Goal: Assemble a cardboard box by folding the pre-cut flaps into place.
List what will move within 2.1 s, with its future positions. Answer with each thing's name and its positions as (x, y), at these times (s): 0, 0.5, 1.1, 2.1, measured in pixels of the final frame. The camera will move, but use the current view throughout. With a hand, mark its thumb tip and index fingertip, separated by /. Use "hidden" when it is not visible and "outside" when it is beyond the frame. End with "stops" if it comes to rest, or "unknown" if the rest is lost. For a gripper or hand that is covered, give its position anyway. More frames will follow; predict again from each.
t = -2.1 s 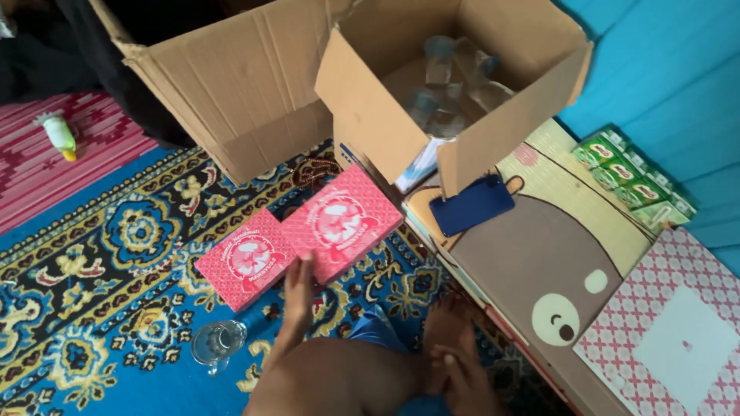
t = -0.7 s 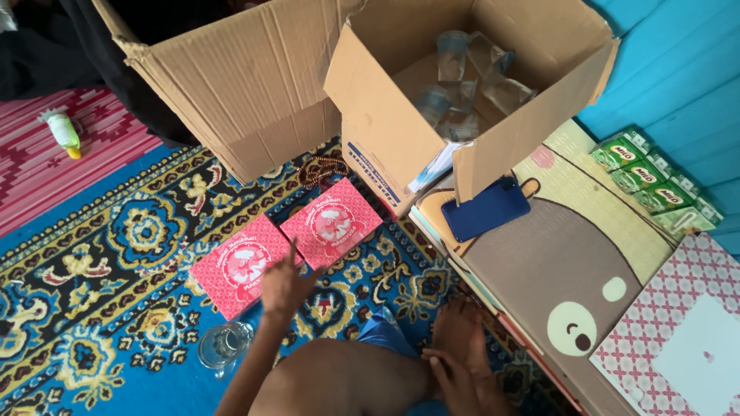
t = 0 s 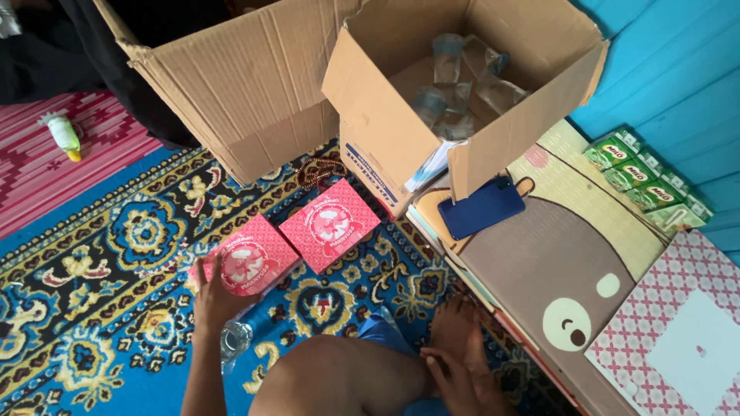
pink printed gift box: (245, 262) (233, 232) (328, 216) (326, 226)
clear glass mug: (234, 339) (234, 339) (234, 339) (213, 357)
left hand: (261, 297)/(218, 254) (253, 276)/(191, 231) (351, 248)/(302, 200) (240, 337)/(200, 347)
right hand: (439, 313)/(450, 305) (428, 356)/(422, 350) (424, 358)/(419, 349) (431, 337)/(450, 315)

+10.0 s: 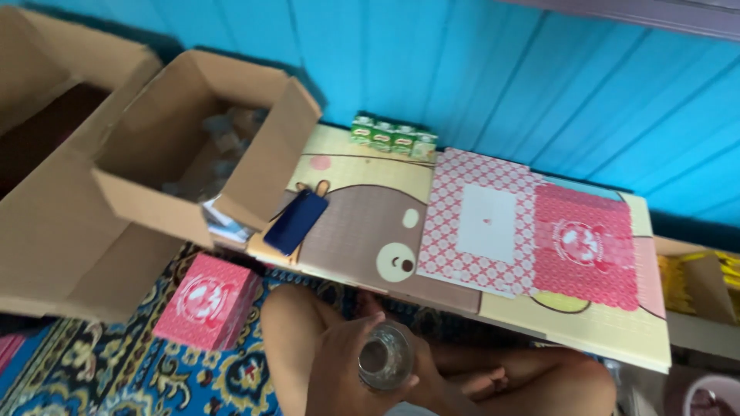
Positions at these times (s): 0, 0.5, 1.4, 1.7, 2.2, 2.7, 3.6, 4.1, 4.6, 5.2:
clear glass mug: (385, 356) (237, 376) (194, 395) hidden hidden hidden hidden hidden hidden hidden
flat pre-cut box sheet, pink with plain back: (526, 232) (526, 232) (526, 232) (526, 232) (526, 232) (526, 232) (551, 231) (586, 222) (618, 192) (446, 260)
left hand: (414, 378)/(378, 314) (274, 367)/(225, 350) (217, 389)/(173, 395) unknown
right hand: (375, 347)/(383, 300) (356, 380)/(354, 337) (413, 349)/(409, 338) (412, 352)/(404, 338) (439, 346)/(434, 333) (536, 292)/(537, 280) (481, 300)/(499, 267) (586, 233)/(584, 215) outside (534, 313)/(534, 303)

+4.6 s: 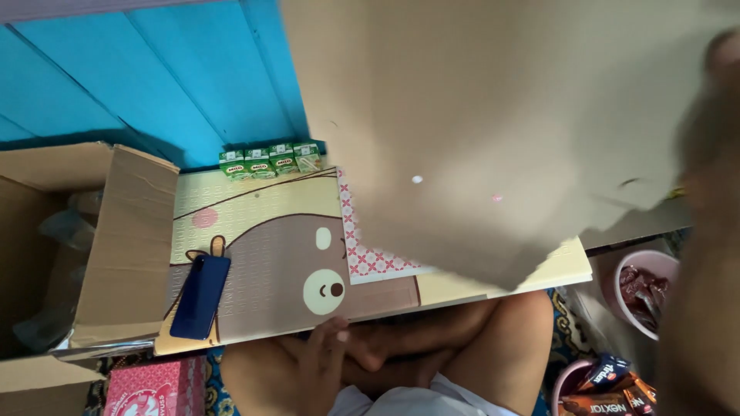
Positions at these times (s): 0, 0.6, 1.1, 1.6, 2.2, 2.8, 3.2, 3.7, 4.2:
flat pre-cut box sheet, pink with plain back: (497, 139) (376, 259) (365, 252) (361, 245) (357, 236) (353, 227) (352, 225) (342, 230) (340, 227)
left hand: (341, 334)/(344, 321) (273, 317)/(254, 302) (252, 298)/(252, 283) (353, 288)/(338, 262) (362, 268)/(337, 240) (356, 257)/(332, 231) (355, 257)/(331, 230) (346, 260)/(325, 230) (423, 264)/(416, 234)
right hand: (721, 78)/(716, 60) (468, 280)/(466, 269) (452, 295)/(447, 295) (403, 283)/(406, 260) (369, 262)/(376, 226) (366, 255)/(374, 219) (376, 260)/(376, 227) (419, 269)/(419, 238) (418, 267)/(416, 238)

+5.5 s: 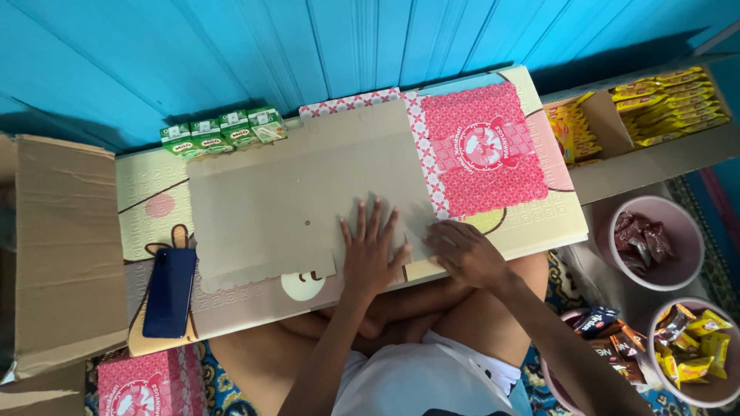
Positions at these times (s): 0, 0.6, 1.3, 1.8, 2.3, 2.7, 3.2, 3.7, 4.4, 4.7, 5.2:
left hand: (411, 246)/(398, 210) (418, 259)/(407, 222) (417, 257)/(408, 222) (418, 257)/(409, 220) (418, 251)/(409, 216) (418, 255)/(411, 219) (424, 260)/(409, 220) (426, 264)/(391, 211) (425, 262)/(389, 210) stops
right hand: (427, 259)/(427, 243) (434, 214)/(443, 187) (434, 211)/(443, 186) (434, 210)/(443, 181) (436, 207)/(446, 180) (438, 208)/(447, 184) (430, 261)/(428, 240) (430, 253)/(422, 232) (426, 253)/(416, 233) (426, 253)/(414, 234) (423, 252)/(409, 234)

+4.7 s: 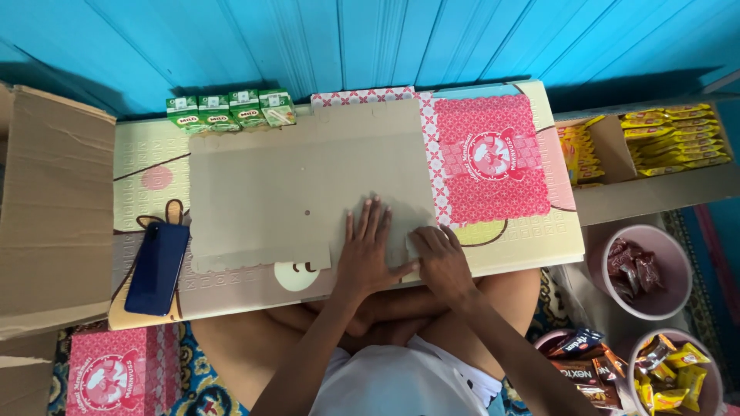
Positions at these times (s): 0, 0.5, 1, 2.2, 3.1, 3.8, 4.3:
dark blue smartphone: (157, 268) (157, 268) (157, 268) (157, 268) (220, 295) (311, 349) (291, 326)
left hand: (421, 266)/(391, 210) (420, 262)/(391, 210) (420, 262)/(390, 210) (222, 236)/(180, 216) (202, 330)/(215, 264) (259, 377)/(328, 278) (240, 371)/(298, 274)

